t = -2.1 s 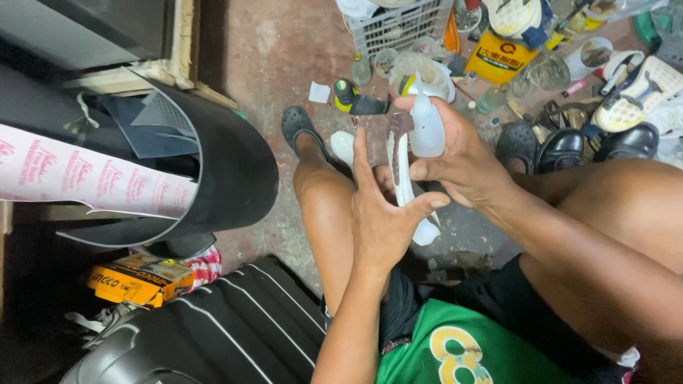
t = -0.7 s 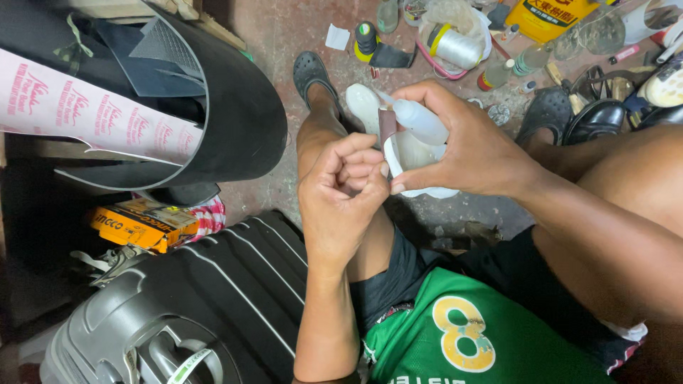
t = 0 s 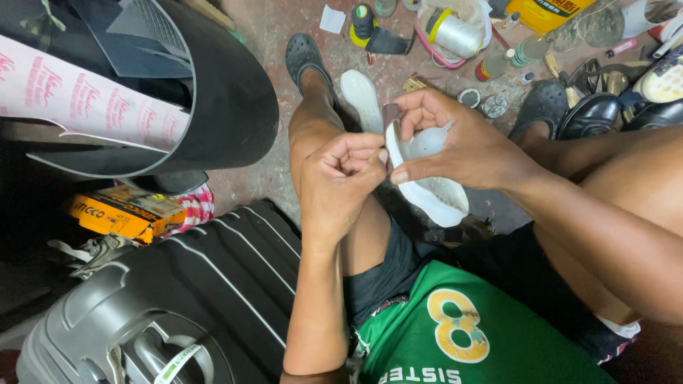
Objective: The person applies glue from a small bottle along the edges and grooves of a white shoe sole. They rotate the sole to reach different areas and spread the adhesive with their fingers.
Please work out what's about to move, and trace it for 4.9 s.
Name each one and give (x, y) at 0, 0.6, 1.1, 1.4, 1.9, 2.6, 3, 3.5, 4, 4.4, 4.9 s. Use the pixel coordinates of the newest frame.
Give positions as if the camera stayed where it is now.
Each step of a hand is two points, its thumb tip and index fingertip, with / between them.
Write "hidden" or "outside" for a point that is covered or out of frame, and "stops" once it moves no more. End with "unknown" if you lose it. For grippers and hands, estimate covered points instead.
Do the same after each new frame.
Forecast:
white shoe sole with maroon tips: (425, 179) (425, 179) (427, 168) (440, 165) (424, 97) (476, 154) (380, 79) (299, 98) (276, 112) (279, 131) (306, 84)
small translucent glue bottle: (429, 143) (435, 134) (432, 135) (451, 107) (524, 110) (554, 109) (479, 116) (452, 120) (433, 122) hidden hidden
left hand: (384, 157)/(385, 145) (386, 155)/(386, 130) (429, 193)/(384, 109) (432, 190)/(366, 92) (440, 134)/(329, 71) (454, 147)/(462, 114) (380, 98)/(391, 75) (238, 96)/(310, 67) (254, 94)/(296, 70) (283, 111)/(312, 87) (285, 69)/(308, 54)
right hand: (399, 182)/(391, 116) (406, 168)/(395, 118) (405, 123)/(391, 107) (450, 65)/(430, 80) (515, 56)/(498, 59) (515, 72)/(494, 54) (464, 81)/(454, 99) (424, 119)/(426, 119) (426, 131)/(441, 105) (375, 81)/(378, 65) (397, 94)/(398, 89)

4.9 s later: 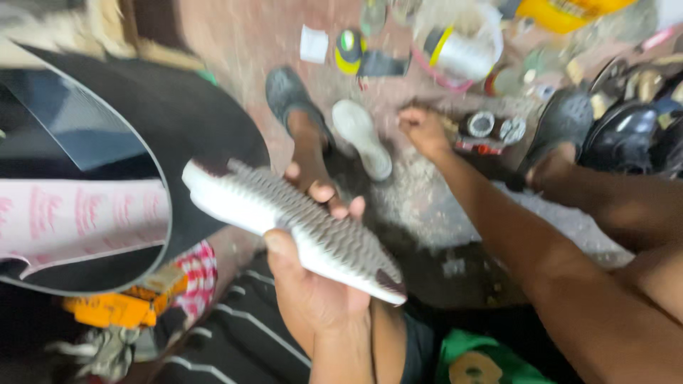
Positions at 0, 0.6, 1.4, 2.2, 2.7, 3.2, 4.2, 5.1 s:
white shoe sole with maroon tips: (293, 229) (303, 225) (379, 206) (465, 208) (453, 202) (459, 209) (445, 209) (382, 229)
small folded red-brown sandpaper piece: (364, 91) (368, 96) (449, 113) (561, 288) (530, 288) (536, 271) (572, 277) (538, 312)
left hand: (264, 239)/(289, 170) (296, 236)/(300, 183) (352, 196)/(381, 164) (472, 201)/(481, 179) (461, 202)/(466, 161) (473, 208)/(465, 163) (440, 211)/(463, 160) (401, 248)/(382, 174)
right hand: (394, 121)/(394, 114) (354, 118)/(358, 99) (445, 135)/(455, 128) (577, 320)/(567, 295) (531, 301)/(541, 291) (535, 291)/(554, 282) (584, 297)/(586, 285) (505, 333)/(499, 320)

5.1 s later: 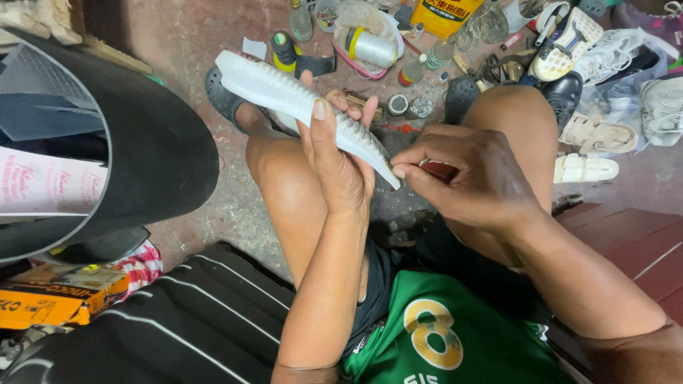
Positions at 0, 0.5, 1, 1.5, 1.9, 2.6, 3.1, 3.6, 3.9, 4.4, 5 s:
white shoe sole with maroon tips: (307, 110) (291, 116) (305, 119) (308, 119) (315, 119) (315, 118) (227, 140) (239, 118) (254, 114) (255, 115) (247, 130)
small translucent glue bottle: hidden (371, 132) (371, 132) (371, 132) (371, 132) (371, 132) (371, 132) (371, 132) (372, 126) (355, 102) (336, 102)
small folded red-brown sandpaper piece: (437, 169) (416, 167) (421, 168) (428, 168) (432, 166) (453, 142) hidden hidden hidden hidden hidden
left hand: (319, 106)/(306, 73) (303, 116)/(289, 81) (311, 116)/(309, 79) (304, 112)/(309, 84) (311, 111)/(321, 87) (289, 113)/(311, 83) (185, 141)/(224, 104) (197, 113)/(232, 80) (210, 108)/(244, 74) (208, 108)/(246, 73) (202, 122)/(240, 88)
right hand: (407, 170)/(402, 162) (387, 175)/(386, 165) (396, 179)/(395, 169) (399, 178)/(396, 162) (408, 176)/(401, 164) (419, 152)/(414, 143) (380, 185)/(379, 173) (383, 148)/(386, 120) (375, 144)/(374, 125) (352, 121)/(358, 110) (389, 136)/(376, 92)

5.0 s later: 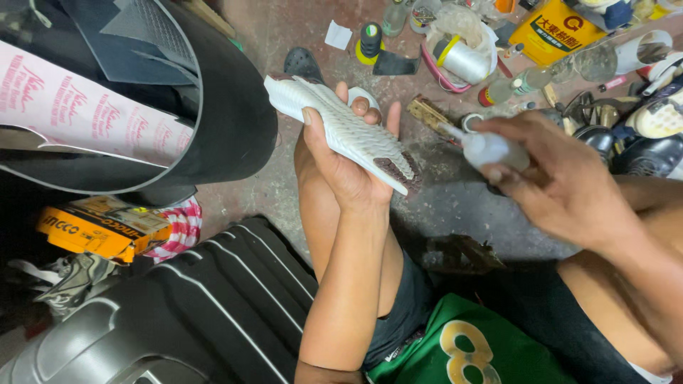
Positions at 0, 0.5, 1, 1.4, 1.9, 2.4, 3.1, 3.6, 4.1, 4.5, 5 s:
white shoe sole with maroon tips: (339, 130) (338, 128) (339, 129) (338, 128) (339, 128) (340, 128) (373, 129) (382, 119) stops
small translucent glue bottle: (491, 150) (517, 193) (524, 200) (523, 203) (528, 203) (533, 202) (530, 174) (482, 160) (473, 162) (479, 166) (487, 167)
left hand: (302, 115)/(341, 86) (303, 117)/(340, 88) (305, 119)/(340, 90) (305, 120)/(338, 91) (307, 119)/(340, 91) (309, 118)/(341, 92) (342, 105)/(379, 100) (370, 105)/(390, 102) (380, 101)/(396, 101) (373, 102)/(398, 105) (374, 106)/(399, 113)
right hand: (488, 174)/(488, 125) (483, 210)/(497, 170) (482, 212)/(495, 175) (479, 212)/(496, 174) (481, 213)/(499, 173) (484, 214)/(499, 175) (472, 190)/(477, 153) (426, 177)/(426, 144) (418, 177)/(425, 146) (422, 187)/(421, 143) (433, 179)/(424, 145)

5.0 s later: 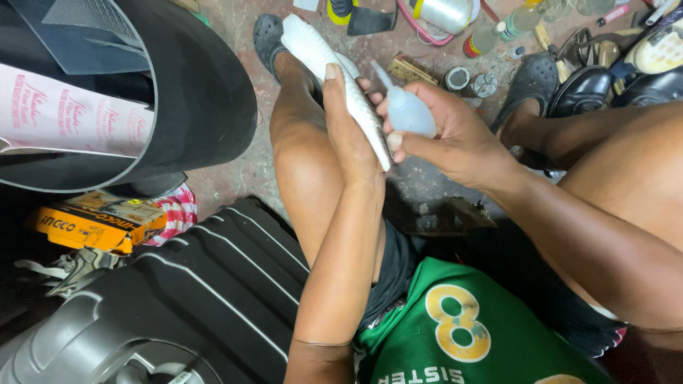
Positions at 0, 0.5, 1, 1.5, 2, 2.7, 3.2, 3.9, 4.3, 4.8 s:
white shoe sole with maroon tips: (339, 85) (334, 65) (352, 65) (372, 61) (379, 67) (355, 75) (361, 74) (363, 73) (358, 76) (332, 70)
small translucent glue bottle: (409, 112) (417, 109) (417, 112) (418, 117) (482, 115) (476, 133) (474, 135) (476, 134) (480, 132) (433, 121)
left hand: (327, 73)/(357, 78) (337, 73)/(328, 57) (341, 77)/(344, 60) (339, 86)/(355, 69) (329, 90)/(379, 52) (340, 87)/(385, 64) (344, 88)/(389, 66) (346, 86)/(389, 65) (342, 85)/(385, 63) (334, 76)/(374, 65)
right hand: (394, 142)/(383, 108) (398, 136)/(389, 102) (399, 143)/(390, 110) (398, 149)/(396, 117) (480, 144)/(470, 104) (468, 158)/(469, 115) (468, 161)/(465, 117) (471, 159)/(468, 114) (476, 154)/(472, 116) (411, 150)/(419, 107)

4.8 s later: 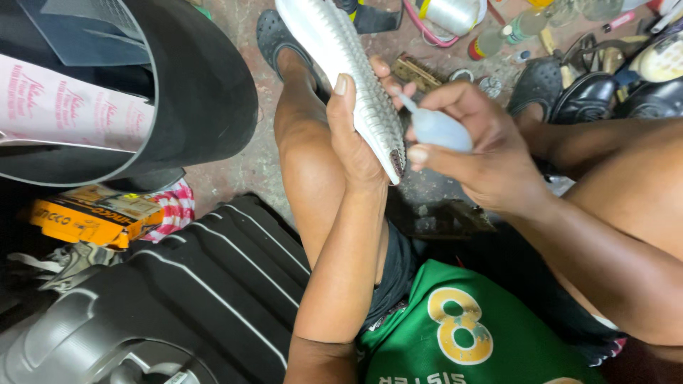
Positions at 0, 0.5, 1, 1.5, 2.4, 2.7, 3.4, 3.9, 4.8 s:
white shoe sole with maroon tips: (347, 80) (344, 81) (339, 81) (349, 87) (320, 105) (322, 107) (419, 158) (433, 167) (433, 167)
white shoe sole with maroon tips: (361, 65) (361, 65) (361, 65) (361, 65) (361, 65) (361, 65) (361, 65) (361, 65) (433, 49)
small translucent glue bottle: (440, 129) (421, 134) (416, 136) (443, 109) (420, 155) (405, 138) outside (633, 49) (556, 49)
left hand: (340, 82)/(381, 71) (344, 84)/(357, 66) (348, 87)/(327, 51) (311, 87)/(361, 44) (271, 98)/(324, 46) (275, 101)/(325, 57) (446, 163)/(397, 139) (373, 128)/(372, 142) (363, 72)/(372, 62)
right hand: (416, 158)/(426, 115) (396, 159)/(403, 126) (396, 157)/(400, 130) (421, 142)/(419, 110) (402, 165)/(400, 136) (388, 155)/(388, 128) (670, 37)/(645, 35) (630, 112)/(634, 100) (511, 86)/(521, 41)

